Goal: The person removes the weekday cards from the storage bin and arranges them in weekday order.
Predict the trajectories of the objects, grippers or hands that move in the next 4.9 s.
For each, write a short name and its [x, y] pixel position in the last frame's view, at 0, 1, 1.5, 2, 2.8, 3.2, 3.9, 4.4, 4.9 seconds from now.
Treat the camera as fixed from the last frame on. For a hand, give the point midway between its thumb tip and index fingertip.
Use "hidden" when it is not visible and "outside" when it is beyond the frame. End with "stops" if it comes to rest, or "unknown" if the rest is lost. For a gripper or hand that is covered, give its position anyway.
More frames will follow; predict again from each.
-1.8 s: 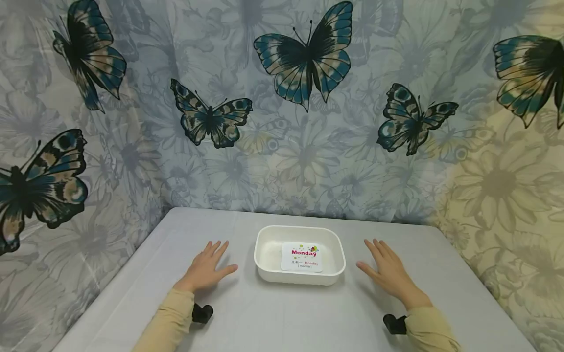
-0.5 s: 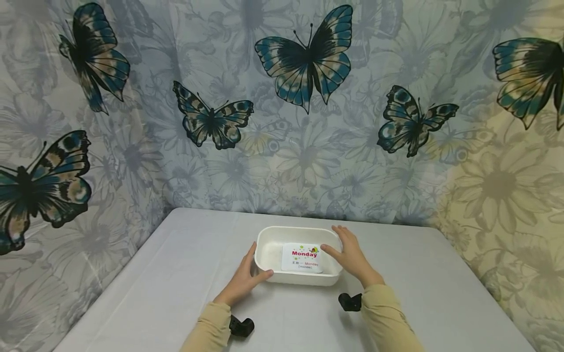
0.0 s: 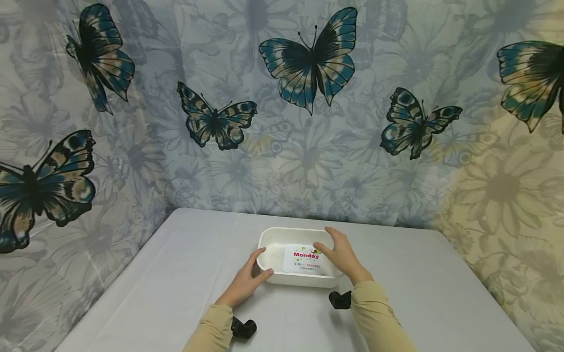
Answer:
Monday card: [304, 259] [304, 259] [304, 259] [304, 259] [303, 259] [304, 258] [306, 255] [316, 244] [365, 242]
right hand: [328, 236] [318, 249] [319, 253] [319, 257] [322, 260] [322, 260] [323, 248] [337, 232] [390, 231]

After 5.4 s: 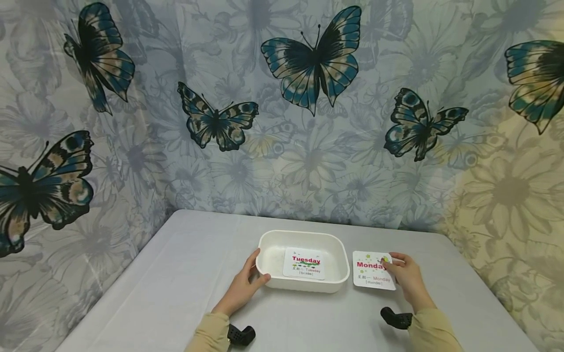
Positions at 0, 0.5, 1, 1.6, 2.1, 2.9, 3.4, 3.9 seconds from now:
Monday card: [374, 270] [366, 271] [363, 271] stops
right hand: [396, 259] [387, 261] [383, 262] [382, 261] [384, 260] [385, 239] [346, 227] [321, 240]

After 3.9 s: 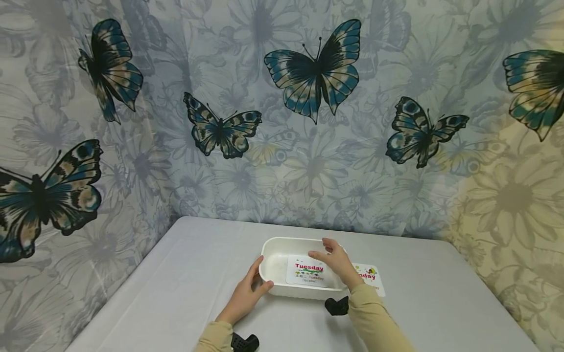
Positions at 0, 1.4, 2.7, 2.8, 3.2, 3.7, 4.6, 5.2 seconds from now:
Tuesday card: [308, 271] [308, 271] [308, 271] [308, 271] [308, 271] [312, 268] [320, 259] [354, 256]
right hand: [324, 247] [325, 267] [325, 277] [325, 276] [326, 273] [328, 267] [340, 246] [381, 248]

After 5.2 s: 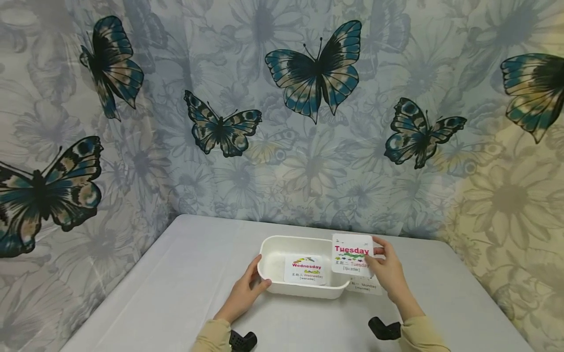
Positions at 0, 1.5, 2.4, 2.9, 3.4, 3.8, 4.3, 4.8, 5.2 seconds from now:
Tuesday card: [352, 255] [397, 281] stops
right hand: [379, 247] [425, 279] [422, 281] [408, 257] [363, 241] [332, 248] [323, 257] [322, 261] [321, 266]

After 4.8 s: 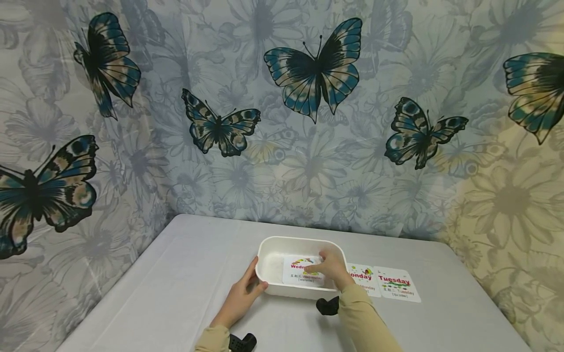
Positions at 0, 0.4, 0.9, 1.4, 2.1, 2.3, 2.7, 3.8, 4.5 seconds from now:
Wednesday card: [303, 270] [303, 270] [303, 270] [303, 271] [303, 271] [306, 269] [306, 262] [368, 253] [426, 276]
right hand: [321, 262] [320, 267] [320, 269] [320, 270] [321, 267] [321, 264] [324, 252] [392, 243] [451, 272]

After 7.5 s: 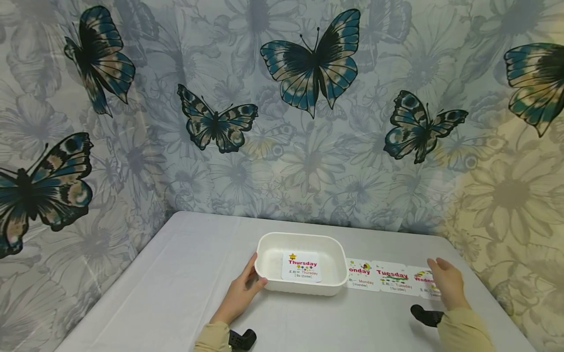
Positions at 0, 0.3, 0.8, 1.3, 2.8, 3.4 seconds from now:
right hand: [446, 259] [420, 241] [378, 225] [336, 237] [319, 260] [321, 265]

